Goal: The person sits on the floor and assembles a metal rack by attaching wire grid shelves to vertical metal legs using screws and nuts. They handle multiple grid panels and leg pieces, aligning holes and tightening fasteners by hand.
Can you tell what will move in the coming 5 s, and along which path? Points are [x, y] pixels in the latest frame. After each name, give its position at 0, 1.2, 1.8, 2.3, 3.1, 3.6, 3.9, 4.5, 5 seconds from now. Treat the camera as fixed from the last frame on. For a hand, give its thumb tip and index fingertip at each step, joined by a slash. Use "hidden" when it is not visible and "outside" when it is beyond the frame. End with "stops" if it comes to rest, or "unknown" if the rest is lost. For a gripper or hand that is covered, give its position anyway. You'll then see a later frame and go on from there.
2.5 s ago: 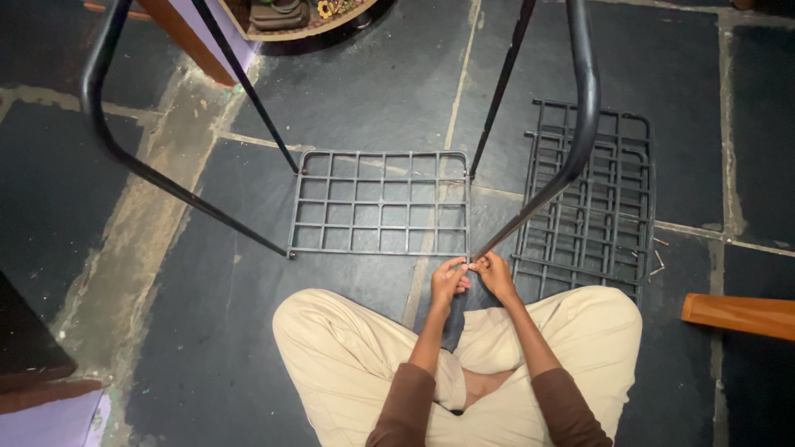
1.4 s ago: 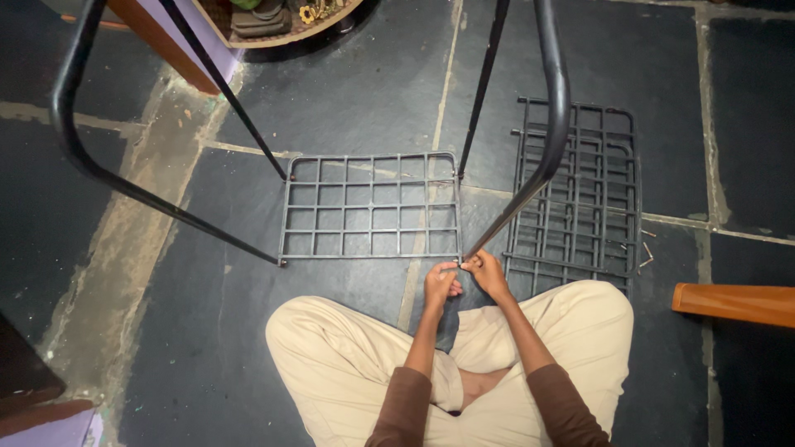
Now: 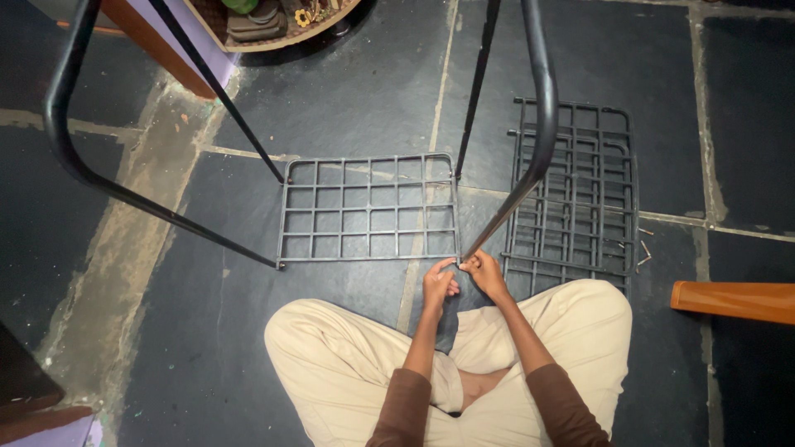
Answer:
left hand: [453, 269]/[455, 257] [452, 267]/[455, 256] [452, 267]/[455, 256] [453, 264]/[455, 254] [455, 256]/[456, 257] [451, 253]/[459, 263] stops

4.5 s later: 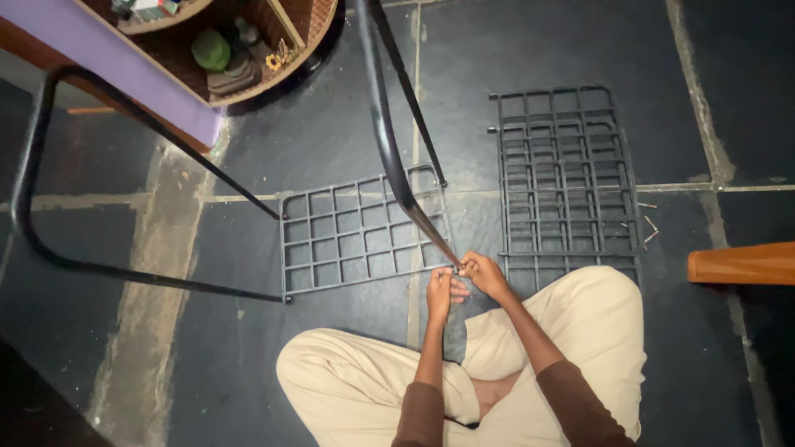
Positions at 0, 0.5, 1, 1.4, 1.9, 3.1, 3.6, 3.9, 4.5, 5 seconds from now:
left hand: [448, 267]/[452, 268] [449, 263]/[459, 272] [451, 268]/[453, 266] [450, 265]/[457, 267] [434, 268]/[449, 271] [450, 273]/[453, 268] [450, 272]/[451, 268] [444, 272]/[447, 267] [474, 286]/[472, 267] [489, 288]/[483, 257]
right hand: [459, 269]/[461, 264] [458, 269]/[460, 264] [459, 271]/[461, 263] [458, 270]/[460, 263] [460, 269]/[459, 261] [457, 272]/[456, 267] [462, 263]/[459, 266] [472, 263]/[460, 262] [486, 269]/[472, 275] [491, 275]/[484, 278]

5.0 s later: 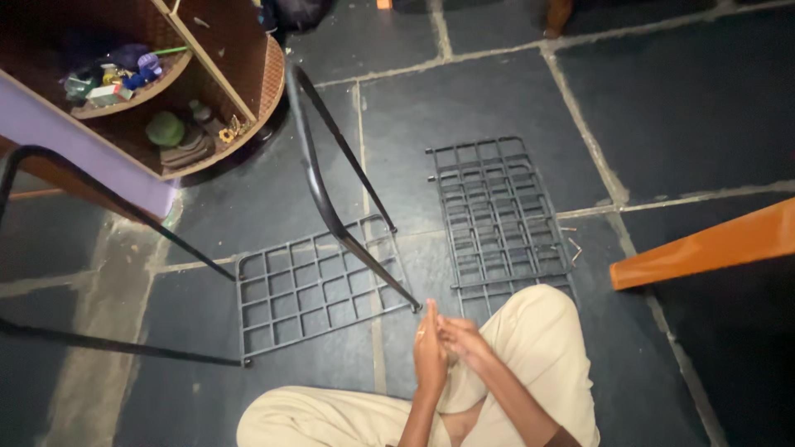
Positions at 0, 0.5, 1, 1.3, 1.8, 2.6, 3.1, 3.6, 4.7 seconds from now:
metal rack with grid shelf and U-shaped legs: [320, 284] [320, 284] [320, 284] [320, 284] [320, 284] [320, 284] [320, 284] [300, 303] [331, 295]
stack of grey grid panels: [501, 227] [501, 227] [498, 229] [491, 232] [472, 220] [468, 222] [464, 230] stops
left hand: [437, 330]/[427, 301] [454, 287]/[439, 280] [453, 282]/[448, 271] [449, 278]/[447, 267] [421, 258]/[420, 249] [422, 278]/[421, 260] [433, 316]/[431, 300] [342, 333]/[327, 336] [343, 329]/[322, 328]
right hand: [441, 319]/[435, 323] [587, 269]/[585, 273] [580, 300]/[577, 302] [572, 298]/[569, 297] [547, 279]/[544, 278] [573, 243]/[574, 233] [556, 239]/[558, 232] [406, 330]/[404, 300] [381, 357]/[378, 347]

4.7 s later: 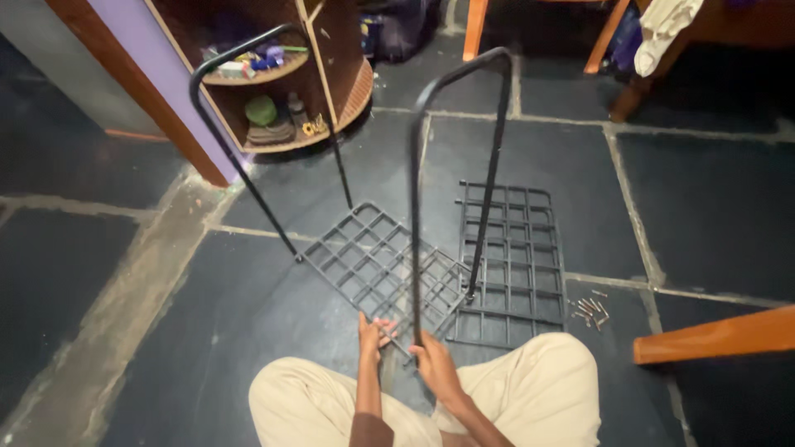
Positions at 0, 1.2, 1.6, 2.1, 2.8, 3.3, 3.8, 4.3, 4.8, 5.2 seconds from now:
metal rack with grid shelf and U-shaped legs: [385, 273] [389, 256] [394, 255] [421, 249] [400, 254] [400, 255] [397, 258] [393, 260] stops
left hand: [379, 313]/[357, 307] [336, 350]/[340, 335] [353, 325]/[334, 323] [326, 287]/[322, 281] [375, 341]/[367, 333] [386, 341]/[380, 329] [386, 333]/[388, 335] [388, 343]/[383, 338] stops
right hand: [416, 343]/[416, 333] [457, 309]/[458, 292] [447, 311]/[439, 301] [427, 326]/[424, 316] [402, 350]/[389, 334] [404, 329]/[402, 334] [391, 335]/[396, 342] [386, 337]/[386, 342] [392, 335]/[391, 342] [393, 337]/[395, 342]

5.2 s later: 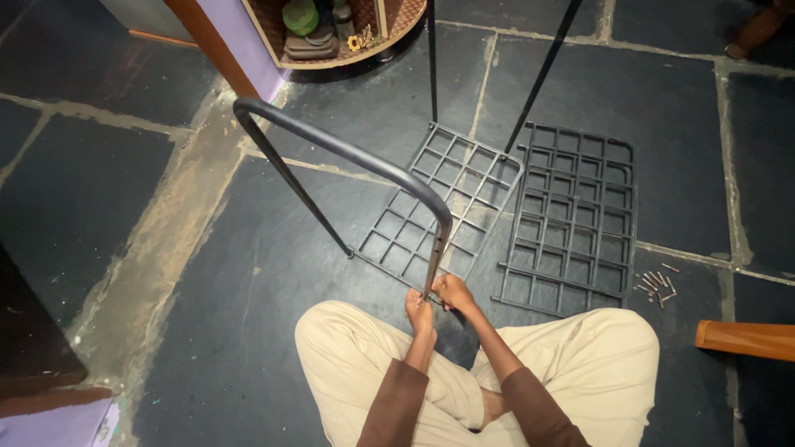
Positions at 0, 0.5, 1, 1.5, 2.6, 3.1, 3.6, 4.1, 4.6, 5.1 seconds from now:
left hand: [426, 293]/[422, 281] [437, 282]/[417, 280] [430, 283]/[421, 278] [433, 281]/[413, 276] [426, 290]/[411, 277] stops

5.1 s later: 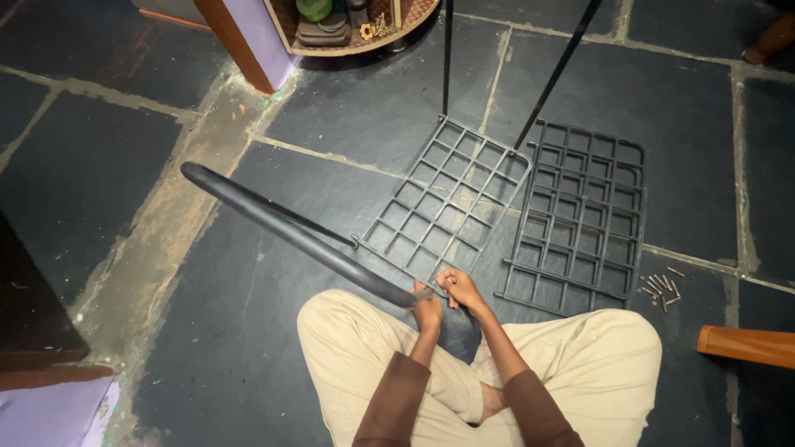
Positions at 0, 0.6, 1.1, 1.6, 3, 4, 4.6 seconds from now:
left hand: [432, 287]/[425, 274] [428, 283]/[421, 276] [430, 290]/[428, 285] [431, 290]/[419, 272] [431, 289]/[414, 270] [445, 268]/[429, 270] [439, 275]/[421, 268]

